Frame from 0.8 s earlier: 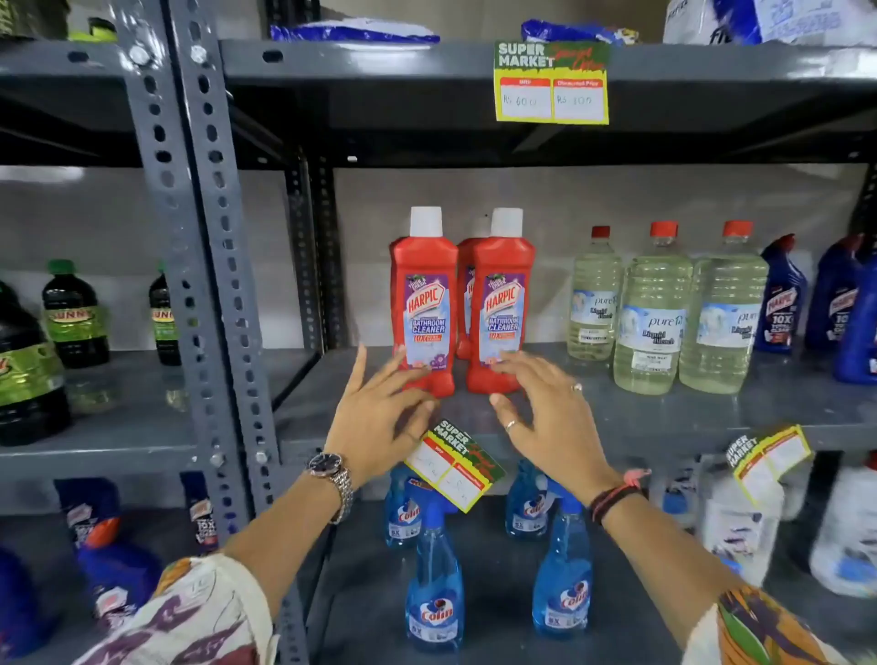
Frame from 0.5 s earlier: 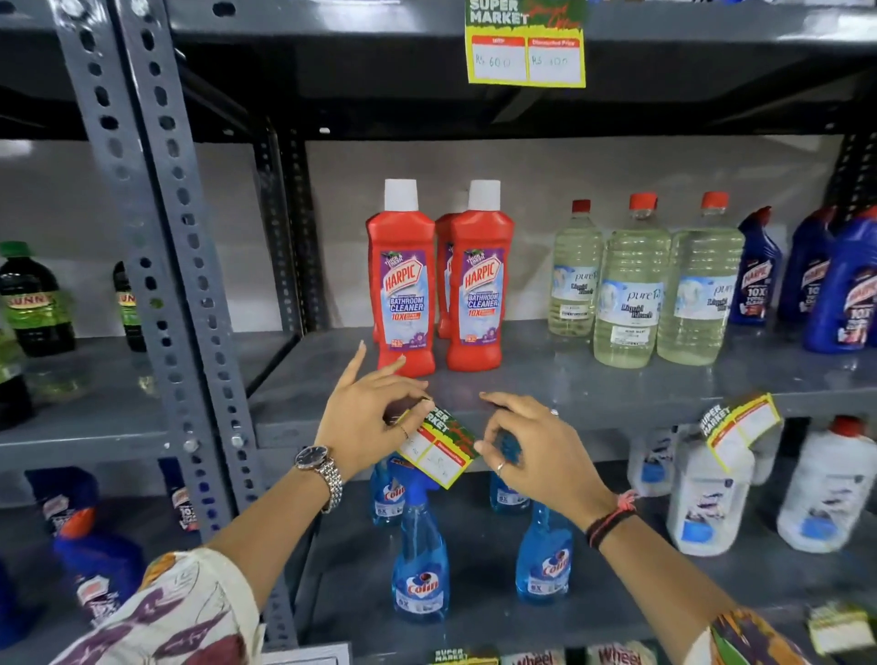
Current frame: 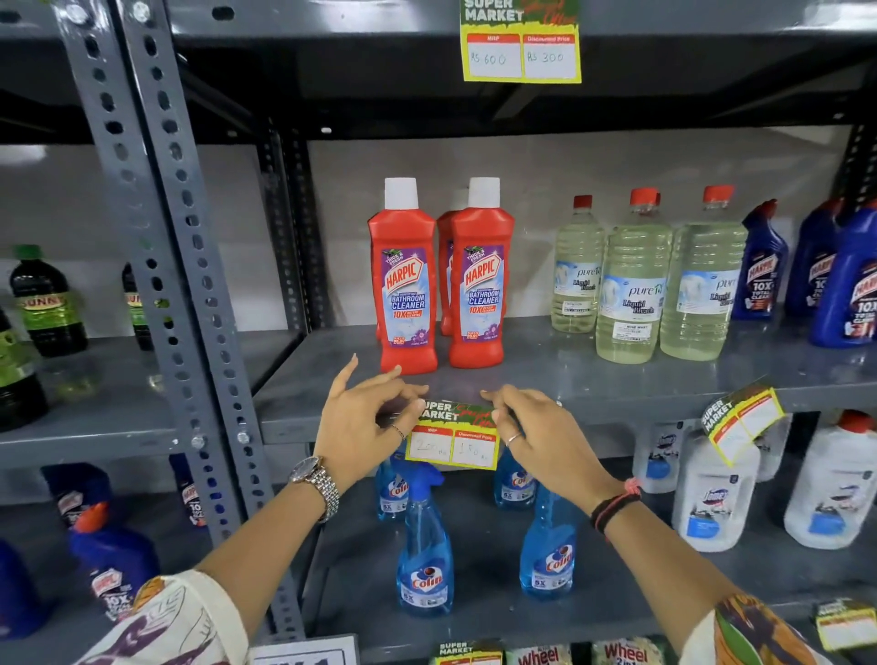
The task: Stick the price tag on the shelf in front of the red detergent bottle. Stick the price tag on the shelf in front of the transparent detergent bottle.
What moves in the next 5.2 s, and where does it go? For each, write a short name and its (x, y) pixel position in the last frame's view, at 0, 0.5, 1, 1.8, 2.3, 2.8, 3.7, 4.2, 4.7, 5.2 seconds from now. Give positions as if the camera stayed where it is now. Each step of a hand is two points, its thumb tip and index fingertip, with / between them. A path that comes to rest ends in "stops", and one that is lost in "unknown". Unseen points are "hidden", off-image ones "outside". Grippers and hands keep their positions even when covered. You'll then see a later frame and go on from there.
yellow supermarket price tag: (454, 436) (457, 459) (459, 438) (460, 440) (439, 443) stops
yellow supermarket price tag: (741, 421) (741, 421) (741, 421) (741, 421) (741, 421) (738, 424) (733, 423) (720, 423) (719, 421) (700, 423)
left hand: (419, 404)/(422, 398) (424, 440)/(415, 444) (422, 430)/(410, 434) (418, 422)/(429, 408) (695, 424)/(670, 420) (721, 409)/(700, 416) (721, 401)/(704, 406) (716, 399)/(691, 392) (692, 406)/(699, 399) outside/(856, 371)
right hand: (497, 413)/(505, 423) (495, 441)/(505, 444) (495, 418)/(504, 421) (513, 408)/(509, 398) (784, 374)/(777, 368) (774, 379)/(780, 384) (787, 390)/(795, 398) (749, 394)/(772, 379) (776, 391)/(782, 378) outside

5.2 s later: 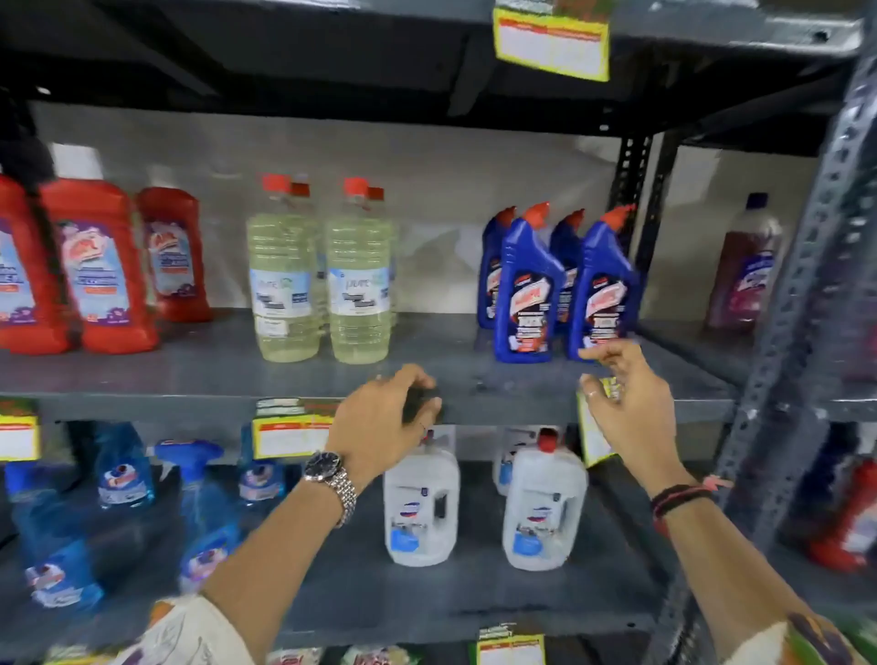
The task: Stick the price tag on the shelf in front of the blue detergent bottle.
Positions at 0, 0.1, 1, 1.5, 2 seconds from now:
yellow supermarket price tag: (596, 422) (596, 422) (624, 438) (617, 432) (615, 431)
left hand: (439, 400)/(430, 384) (494, 396)/(489, 383) (597, 410)/(590, 412) (586, 414)/(585, 413) (590, 409)/(577, 412)
right hand: (586, 380)/(592, 357) (633, 389)/(641, 371) (662, 415)/(666, 420) (651, 408)/(656, 412) (641, 400)/(659, 406)

